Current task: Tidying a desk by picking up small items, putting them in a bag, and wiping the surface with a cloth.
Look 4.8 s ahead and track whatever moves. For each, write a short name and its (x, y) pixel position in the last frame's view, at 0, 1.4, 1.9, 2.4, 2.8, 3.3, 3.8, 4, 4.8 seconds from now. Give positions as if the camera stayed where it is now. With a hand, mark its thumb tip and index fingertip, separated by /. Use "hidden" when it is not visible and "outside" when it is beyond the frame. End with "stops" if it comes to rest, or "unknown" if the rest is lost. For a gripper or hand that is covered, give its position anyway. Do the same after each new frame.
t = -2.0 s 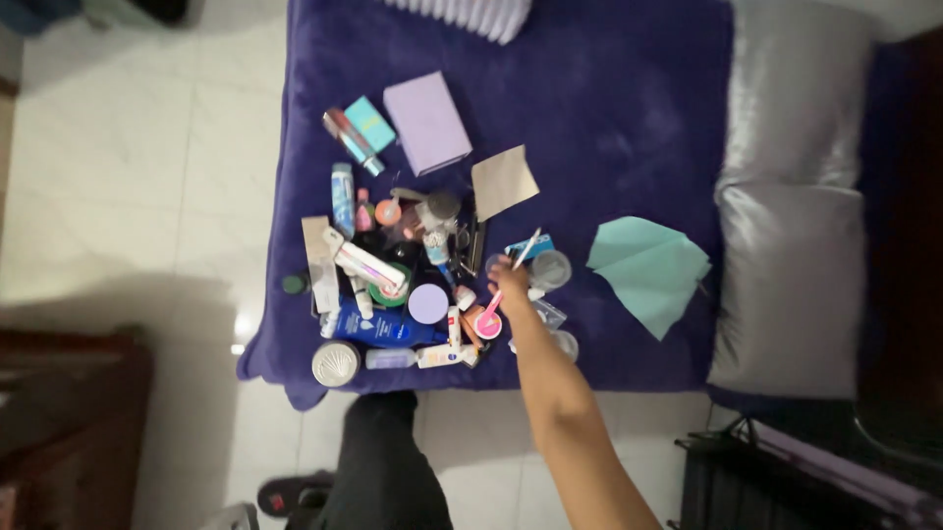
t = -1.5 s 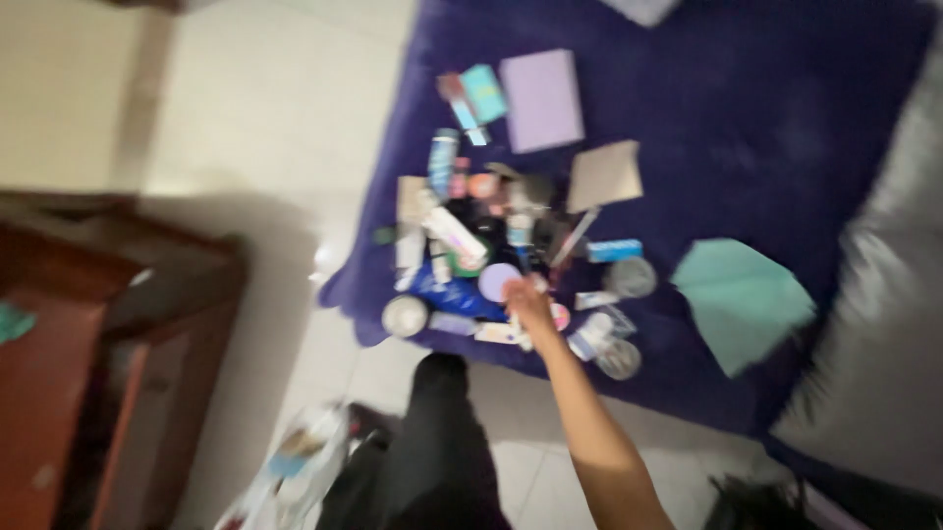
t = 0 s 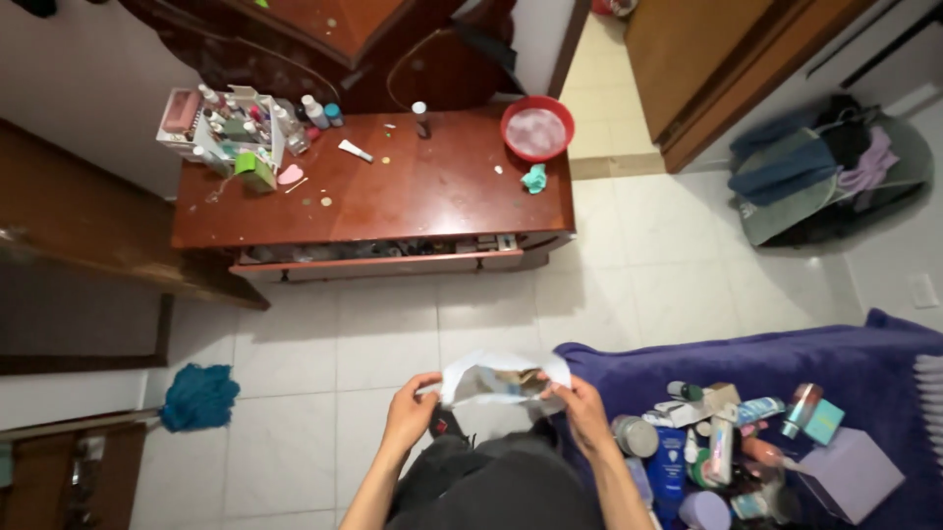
white plastic bag: (501, 380) (514, 290) (500, 293) (524, 267) (528, 234) (535, 221) (533, 234) (535, 244) (518, 295)
left hand: (432, 396)/(442, 378) (488, 162)/(486, 158) (496, 156)/(498, 160) (521, 188)/(522, 173) (540, 212)/(541, 199) (553, 199)/(555, 189) (534, 242)/(539, 241) (527, 183)/(525, 191) (492, 181)/(501, 169)
right hand: (551, 384)/(542, 384) (527, 301)/(529, 299) (525, 292)/(525, 293) (535, 267)/(540, 266) (546, 244)/(552, 243) (556, 231)/(558, 230) (552, 246)/(557, 245) (550, 257)/(556, 255) (530, 307)/(534, 306)

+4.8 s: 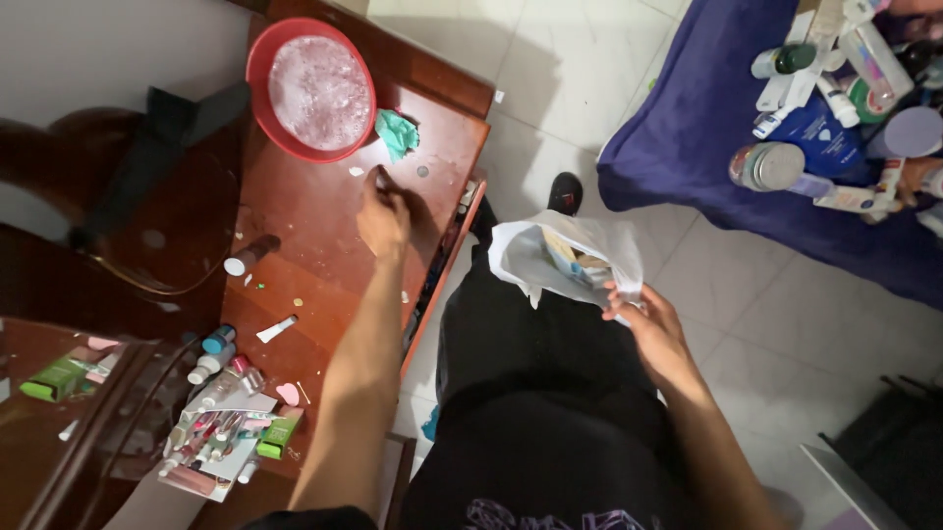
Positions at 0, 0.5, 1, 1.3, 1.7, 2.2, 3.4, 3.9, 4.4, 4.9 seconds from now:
white plastic bag: (566, 259) (552, 248) (549, 261) (551, 249) (549, 250) (557, 252) (604, 263) (637, 292) (630, 273) (558, 244)
left hand: (391, 195)/(376, 169) (391, 182)/(375, 167) (395, 189)/(375, 181) (424, 224)/(386, 203) (465, 256)/(420, 229) (507, 288)/(485, 286) (599, 324)/(613, 288) (541, 274)/(518, 196) (576, 282)/(579, 261) (534, 277)/(529, 264)
right hand: (611, 303)/(608, 287) (600, 302)/(596, 287) (599, 300)/(596, 285) (601, 296)/(595, 282) (603, 295)/(597, 279) (608, 293)/(603, 283) (613, 332)/(613, 324) (647, 335)/(642, 334) (684, 299)/(679, 298) (843, 189)/(852, 187)

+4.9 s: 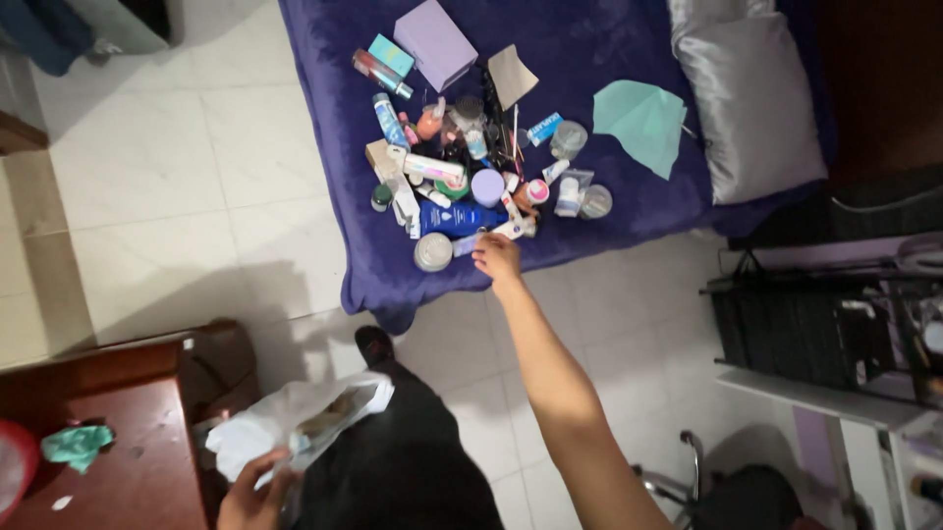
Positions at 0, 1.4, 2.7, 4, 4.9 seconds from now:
white plastic bag: (299, 421) (357, 344) (304, 403) (178, 504) (112, 517)
crumpled teal cloth: (77, 445) (94, 438) (67, 497) stops
left hand: (288, 466)/(285, 456) (139, 440)/(126, 430) (285, 425)/(284, 419) outside outside
right hand: (476, 241)/(479, 236) (375, 380)/(374, 371) (323, 418)/(312, 401) outside/(173, 500) outside

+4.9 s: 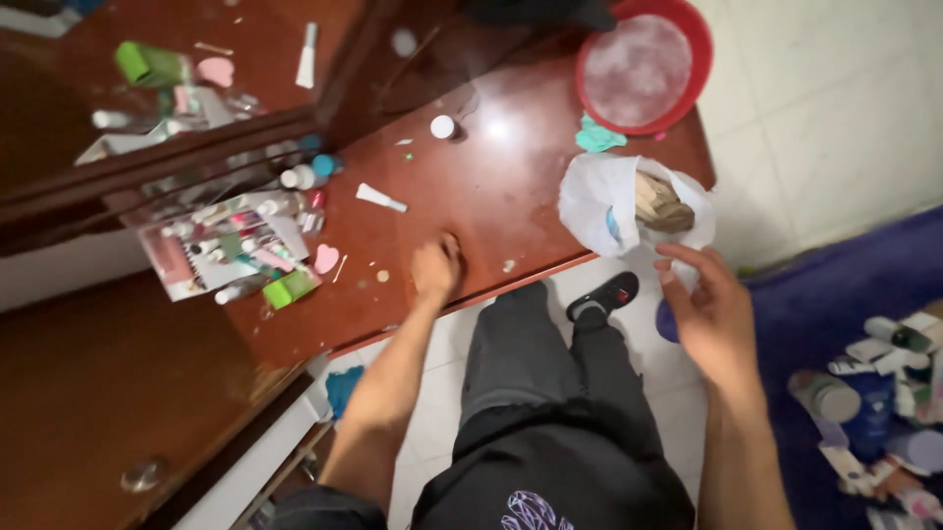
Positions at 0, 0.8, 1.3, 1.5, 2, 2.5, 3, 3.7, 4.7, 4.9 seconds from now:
white plastic bag: (637, 206) (596, 164) (596, 164) (596, 164) (596, 164) (596, 164) (596, 164) hidden hidden hidden
dull gray coin: (362, 284) (362, 284) (362, 284) (368, 283) (358, 319) (350, 334) hidden hidden hidden hidden
left hand: (454, 244)/(453, 250) (399, 315)/(399, 313) (378, 282)/(367, 274) (384, 278)/(363, 271) (376, 311)/(378, 306) (368, 322)/(375, 318) (423, 322)/(442, 325) (655, 449)/(654, 454) outside outside
right hand: (663, 273)/(658, 250) (700, 186)/(708, 154) (640, 373)/(639, 381) (579, 376)/(572, 368) (395, 284)/(397, 264) (386, 274)/(384, 267) (411, 363)/(408, 355) outside outside (863, 523)/outside

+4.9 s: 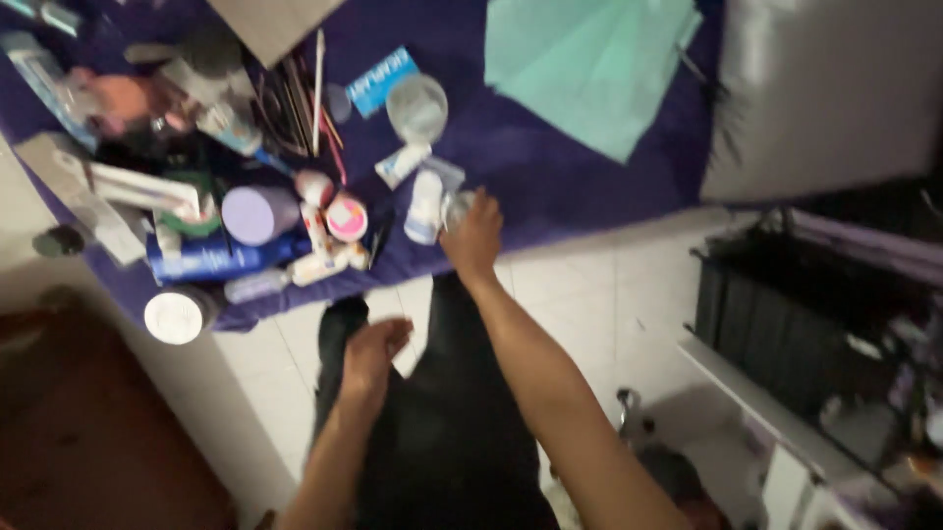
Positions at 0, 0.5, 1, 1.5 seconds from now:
clear round plastic jar: (417, 109) (417, 109) (417, 109) (474, 100)
left hand: (391, 324)/(405, 319) (441, 269)/(455, 278) (424, 193)/(417, 186) (459, 131)/(452, 85)
right hand: (444, 232)/(481, 187) (465, 233)/(475, 193) (398, 131)/(440, 60) (468, 133)/(484, 66)

